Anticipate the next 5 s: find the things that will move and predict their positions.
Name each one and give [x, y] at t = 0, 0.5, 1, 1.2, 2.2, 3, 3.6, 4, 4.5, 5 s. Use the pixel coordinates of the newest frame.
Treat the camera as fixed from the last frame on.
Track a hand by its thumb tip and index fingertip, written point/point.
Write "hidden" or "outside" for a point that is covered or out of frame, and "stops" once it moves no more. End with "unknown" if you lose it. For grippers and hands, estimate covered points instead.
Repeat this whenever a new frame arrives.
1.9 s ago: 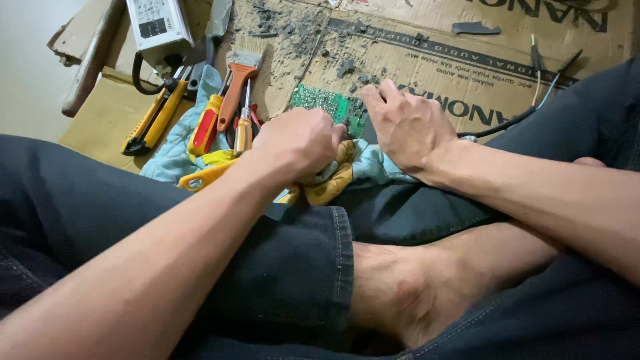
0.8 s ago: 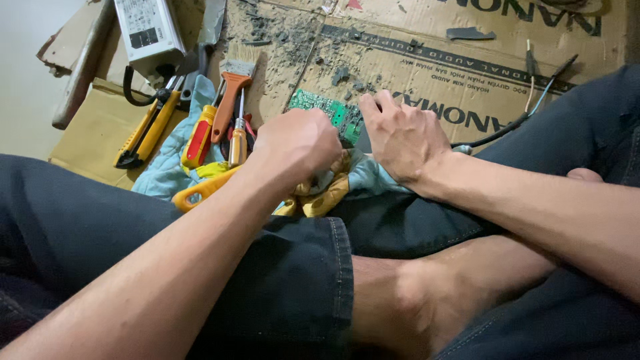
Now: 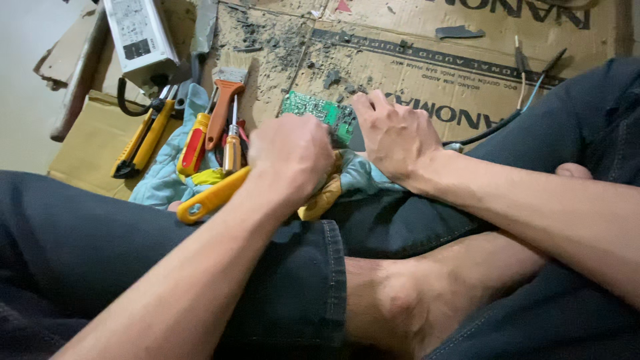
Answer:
yellow-handled scraper: [244, 176] [245, 183] [235, 176] [237, 174] [234, 174] [237, 175] [236, 168] [231, 163] [222, 161] [223, 160]
left hand: [323, 130]/[309, 149] [328, 142]/[313, 161] [320, 137]/[301, 153] [324, 133]/[307, 150] [317, 134]/[298, 149] [327, 135]/[308, 156] [322, 129]/[306, 145] [317, 136]/[304, 151] [299, 159]/[294, 162] [311, 145]/[295, 162]
right hand: [369, 121]/[361, 116] [369, 119]/[362, 114] [370, 118]/[361, 112] [367, 120]/[360, 113] [368, 117]/[361, 112] [370, 121]/[361, 117] [363, 130]/[358, 122] [366, 127]/[354, 121] [348, 147]/[344, 117] [360, 140]/[345, 115]

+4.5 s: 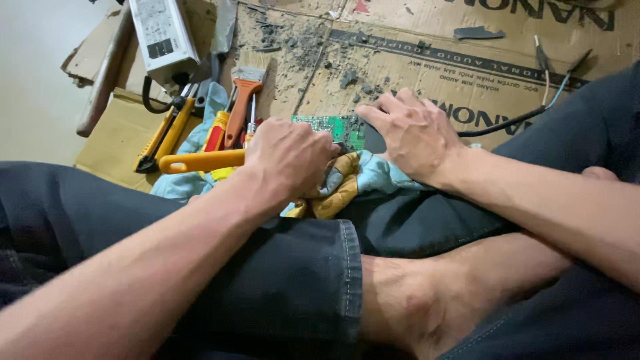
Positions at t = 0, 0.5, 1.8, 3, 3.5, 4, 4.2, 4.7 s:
yellow-handled scraper: [240, 158] [241, 157] [252, 175] [253, 161] [251, 168] [251, 169] [238, 174] hidden
left hand: [315, 157]/[309, 161] [327, 143]/[310, 160] [330, 153]/[316, 166] [338, 129]/[322, 144] [339, 136]/[321, 152] [337, 134]/[319, 151] [336, 131]/[319, 149] [341, 126]/[323, 145]
right hand: [363, 147]/[360, 117] [374, 140]/[360, 115] [376, 131]/[363, 122] [380, 129]/[366, 123] [376, 129]/[368, 123] [379, 130]/[368, 122] [378, 149]/[370, 123] [378, 157]/[369, 123]

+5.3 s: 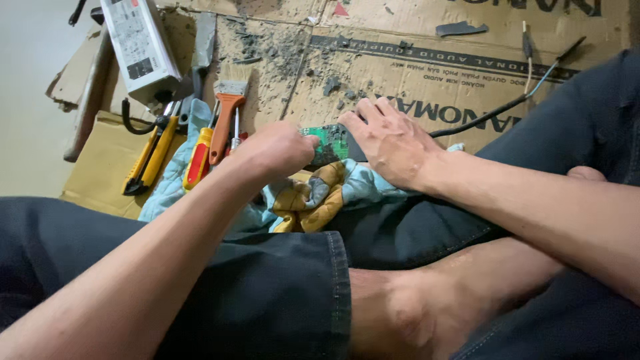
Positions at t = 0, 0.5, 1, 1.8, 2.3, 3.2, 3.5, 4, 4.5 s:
yellow-handled scraper: hidden [227, 166] [232, 173] [226, 172] [235, 178] [233, 190] [243, 185] [219, 169] hidden
left hand: [319, 137]/[301, 148] [316, 145]/[303, 156] [296, 158]/[294, 155] [304, 167]/[296, 177] [316, 157]/[305, 162] [324, 153]/[312, 164] [324, 151]/[314, 162] [304, 166]/[295, 165] [331, 146]/[326, 151]
right hand: [366, 162]/[357, 130] [368, 155]/[357, 129] [368, 164]/[357, 128] [373, 156]/[358, 128] [364, 156]/[354, 130] [357, 153]/[358, 131] [362, 149]/[361, 130] [360, 149]/[358, 131] [364, 145]/[356, 131]

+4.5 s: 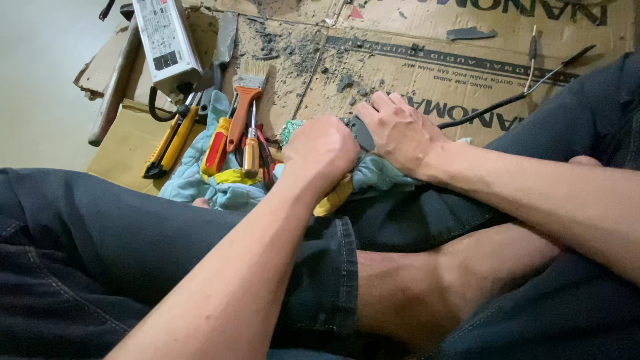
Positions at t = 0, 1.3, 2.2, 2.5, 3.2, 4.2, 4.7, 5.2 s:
green circuit board with grey potting and cable: [351, 129] [347, 132] [350, 133] [354, 134] [348, 131] [350, 121] [361, 116] [359, 117]
yellow-handled scraper: hidden hidden [243, 151] hidden hidden [205, 143] [230, 176] [252, 165]
left hand: [341, 139]/[336, 145] [339, 127]/[331, 155] [333, 141]/[321, 147] [340, 154]/[330, 150] [315, 147]/[306, 162] [273, 109]/[274, 120] [329, 121]/[316, 141] [314, 146]/[317, 147]
right hand: [373, 139]/[365, 125] [375, 145]/[365, 124] [373, 135]/[367, 125] [373, 136]/[366, 124] [368, 94]/[380, 113] [363, 151]/[381, 113] [357, 145]/[379, 104] [357, 144]/[378, 106]

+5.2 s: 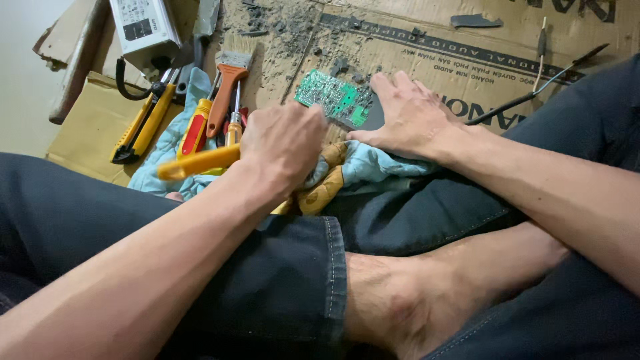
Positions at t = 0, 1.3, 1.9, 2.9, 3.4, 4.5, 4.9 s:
green circuit board with grey potting and cable: [353, 106] [353, 103] [354, 104] [350, 107] [349, 107] [365, 86] [371, 76]
yellow-handled scraper: [235, 153] [239, 158] [200, 189] [228, 156] [228, 158] [217, 147] [212, 141]
orange-handled paintbrush: [227, 84] [227, 84] [227, 84] [227, 84] [227, 84] [290, 49] [298, 96]
left hand: [303, 135]/[306, 136] [321, 119]/[309, 127] [327, 115]/[318, 130] [307, 131]/[305, 139] [299, 131]/[301, 140] [279, 80]/[284, 85] [291, 108]/[283, 134]
right hand: [350, 135]/[374, 95] [348, 132]/[374, 98] [349, 135]/[375, 96] [347, 138]/[374, 100] [344, 139]/[374, 104] [353, 120]/[394, 86] [366, 114]/[407, 71]

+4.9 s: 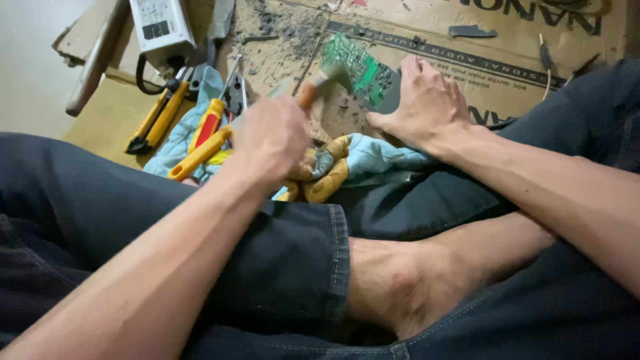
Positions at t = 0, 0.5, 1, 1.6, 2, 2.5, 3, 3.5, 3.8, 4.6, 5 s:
green circuit board with grey potting and cable: [372, 80] [379, 61] [417, 41] [389, 52] [370, 87] [368, 94] [362, 103] [354, 111] [357, 110] stops
yellow-handled scraper: [224, 135] [224, 135] [224, 135] [224, 135] [224, 135] [224, 135] [200, 140] [227, 150] [244, 151] [242, 160] [253, 161]
orange-handled paintbrush: [307, 93] [309, 70] [349, 94] [316, 45] [281, 72] [246, 81] [243, 99] stops
left hand: [298, 109]/[290, 133] [307, 83]/[298, 105] [352, 98]/[345, 126] [304, 46]/[304, 64] [290, 97]/[283, 105] [242, 82]/[232, 83] [270, 110]/[257, 116] [320, 118]/[292, 142] [335, 128]/[305, 151] [330, 123]/[303, 144] [338, 122]/[316, 138]
right hand: [368, 115]/[405, 76] [372, 101]/[410, 59] [391, 69]/[446, 52] [368, 76]/[420, 67] [365, 127]/[398, 94] [367, 127]/[389, 87] [357, 127]/[361, 84] [340, 132]/[357, 94] [341, 129]/[366, 98] [340, 129]/[365, 96] [342, 125]/[370, 98]

